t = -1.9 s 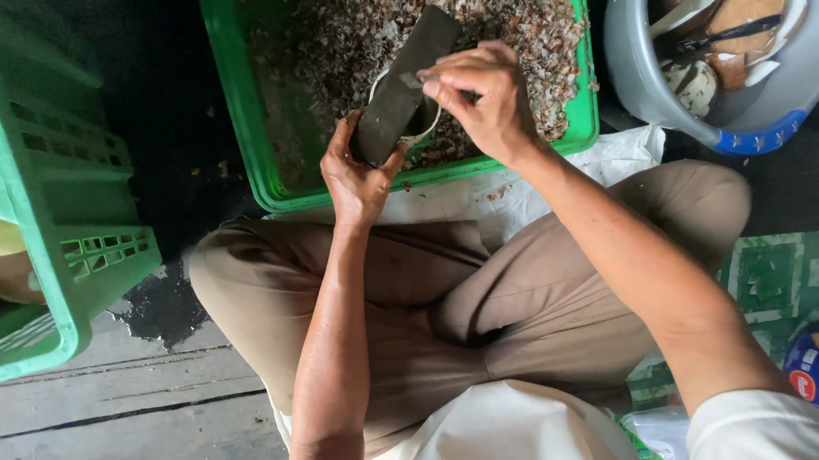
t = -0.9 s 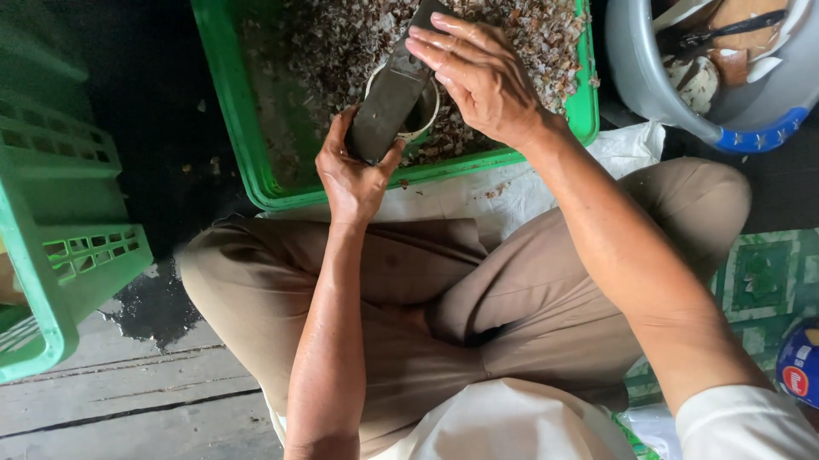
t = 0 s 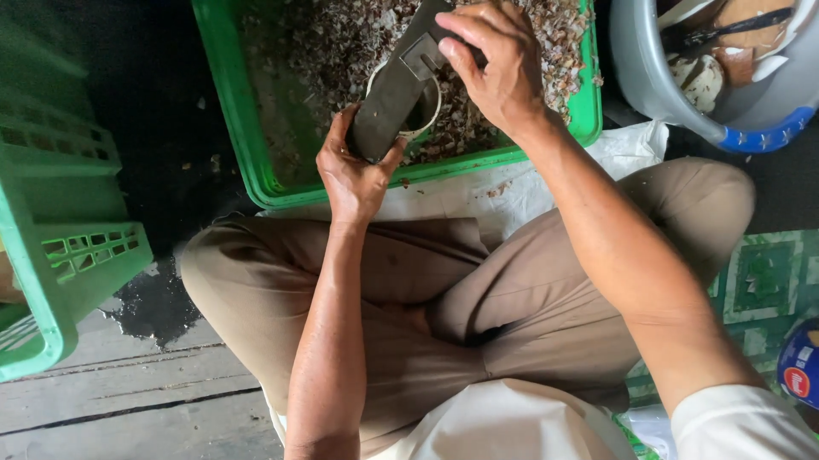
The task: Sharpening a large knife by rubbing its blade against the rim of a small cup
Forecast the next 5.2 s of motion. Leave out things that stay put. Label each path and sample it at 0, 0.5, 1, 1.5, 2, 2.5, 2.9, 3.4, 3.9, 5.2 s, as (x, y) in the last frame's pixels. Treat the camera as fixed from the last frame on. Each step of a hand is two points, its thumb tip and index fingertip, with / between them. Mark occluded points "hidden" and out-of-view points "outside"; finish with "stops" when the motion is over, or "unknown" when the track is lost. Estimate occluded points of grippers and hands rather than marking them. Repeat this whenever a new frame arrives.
small slotted metal blade: (424, 56) (432, 43) (437, 49) (431, 52) (427, 55) (405, 112) (453, 52) (458, 42) (458, 56) hidden
right hand: (444, 43)/(440, 21) (429, 68)/(429, 23) (427, 73)/(432, 29) (421, 88)/(428, 29) (418, 87)/(423, 30) (407, 134)/(395, 100) (474, 48)/(457, 50) (449, 71)/(446, 39) (443, 69)/(446, 59) (404, 129)/(387, 88)

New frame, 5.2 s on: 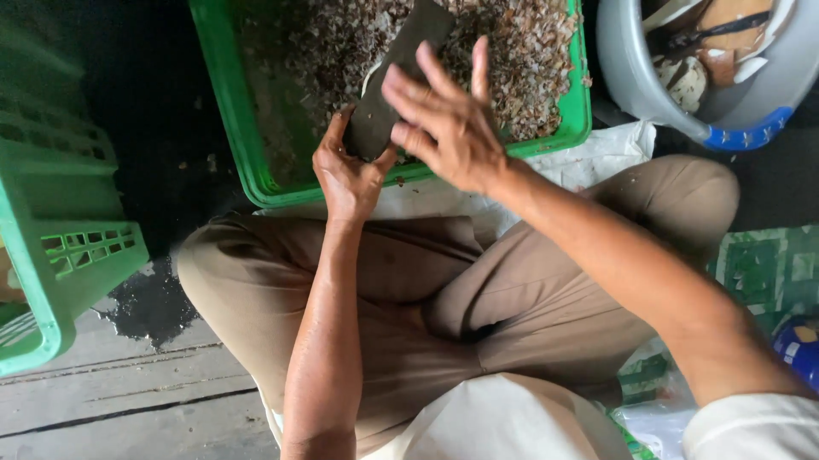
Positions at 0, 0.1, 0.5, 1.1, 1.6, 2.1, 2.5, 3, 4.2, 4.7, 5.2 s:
small slotted metal blade: hidden hidden hidden hidden hidden hidden hidden (424, 88) (451, 65) (446, 68) (433, 79)
left hand: (389, 148)/(360, 110) (390, 145)/(364, 109) (389, 146)/(361, 107) (390, 149)/(361, 109) (394, 152)/(358, 108) (391, 148)/(333, 97) (393, 145)/(359, 115) stops
right hand: (398, 125)/(381, 84) (409, 101)/(398, 64) (404, 107)/(390, 69) (397, 117)/(380, 71) (379, 164)/(360, 122) (387, 155)/(360, 126) (404, 96)/(386, 60) (424, 100)/(412, 86) (436, 80)/(448, 34) (434, 85)/(450, 65) (442, 65)/(439, 70)

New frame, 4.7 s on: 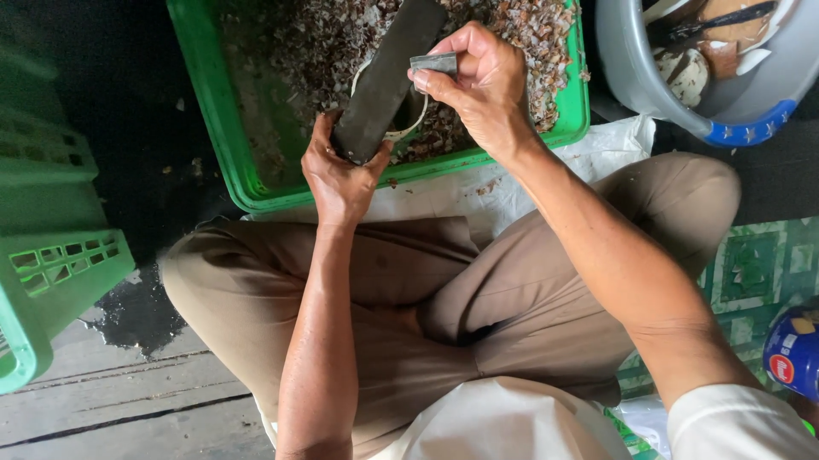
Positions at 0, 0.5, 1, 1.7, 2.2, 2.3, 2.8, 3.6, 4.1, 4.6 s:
small slotted metal blade: (433, 65) (418, 77) (424, 76) (407, 92) (394, 103) (393, 106) (408, 89) (416, 59) (398, 87) hidden
right hand: (420, 83)/(436, 62) (428, 62)/(425, 68) (434, 49)/(423, 60) (406, 103)/(414, 93) (410, 104)/(415, 116) (413, 104)/(415, 118) (407, 100)/(422, 52) (424, 45)/outside (407, 79)/(401, 57) (400, 115)/(383, 85)

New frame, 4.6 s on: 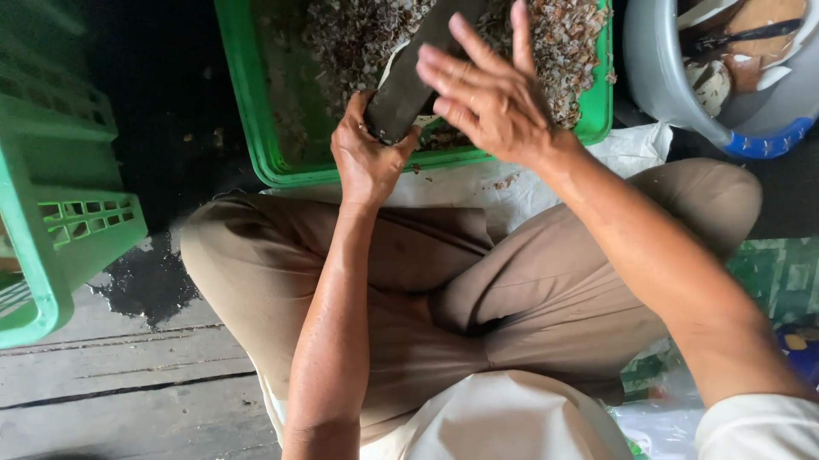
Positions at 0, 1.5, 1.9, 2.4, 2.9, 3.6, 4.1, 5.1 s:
small slotted metal blade: hidden (435, 58) (439, 55) (436, 55) (457, 81) (487, 117) stops
dark rectangular whetstone: (424, 61) (422, 65) (422, 63) (421, 66) (422, 63) (428, 60) (484, 116) (484, 116)
left hand: (410, 133)/(382, 103) (406, 134)/(378, 96) (408, 136)/(375, 95) (408, 135)/(376, 96) (417, 137)/(375, 95) (410, 133)/(380, 93) (794, 157)/(801, 80) (707, 95)/(705, 94)
right hand: (434, 100)/(417, 68) (445, 96)/(426, 75) (445, 57)/(454, 13) (432, 84)/(427, 31) (417, 135)/(393, 71) (457, 71)/(448, 3) outside (776, 99)/(756, 99)

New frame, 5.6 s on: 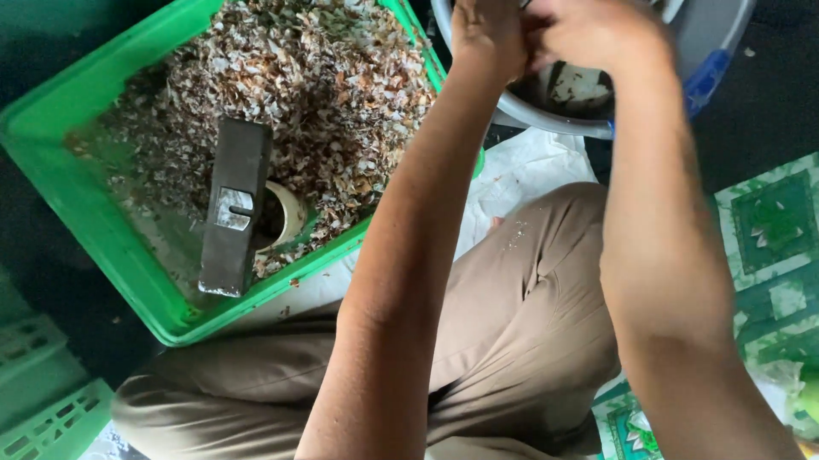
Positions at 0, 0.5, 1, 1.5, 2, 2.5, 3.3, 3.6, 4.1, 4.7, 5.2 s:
small slotted metal blade: (234, 208) (234, 208) hidden hidden hidden (235, 161) (241, 166) (234, 170) (234, 147) (234, 147) hidden
dark rectangular whetstone: (234, 207) (234, 207) (242, 175) (239, 170) (243, 165) (240, 169) stops
right hand: (551, 35)/(536, 26) (396, 56)/(369, 24) (266, 245)/(214, 191) (248, 196)/(221, 123) (261, 213)/(230, 157) (255, 170)/(230, 162) (251, 166)/(229, 146) (253, 185)/(228, 171) (237, 151)/(224, 136) (248, 158)/(226, 142) (273, 177)/(239, 170)

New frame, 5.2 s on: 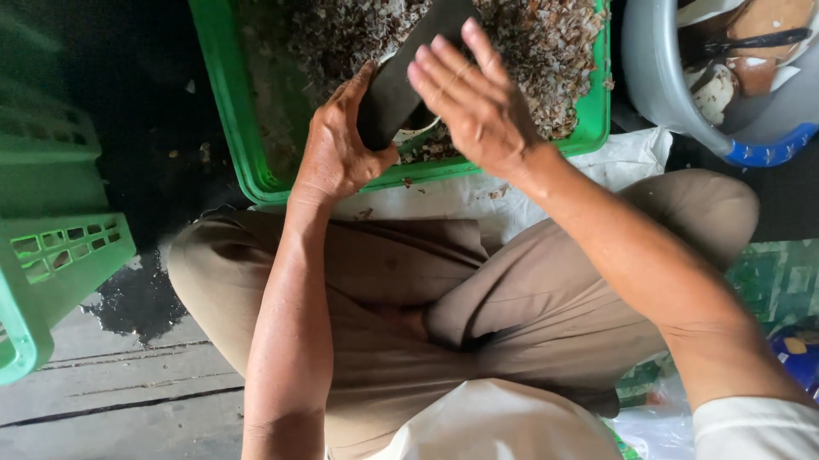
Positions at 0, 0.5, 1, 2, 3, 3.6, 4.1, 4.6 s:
right hand: (438, 88)/(415, 65) (457, 64)/(432, 42) (437, 97)/(417, 75) (443, 72)/(430, 56) (430, 99)/(413, 88) (435, 81)/(420, 70) (433, 103)/(415, 89) (423, 120)/(406, 98)

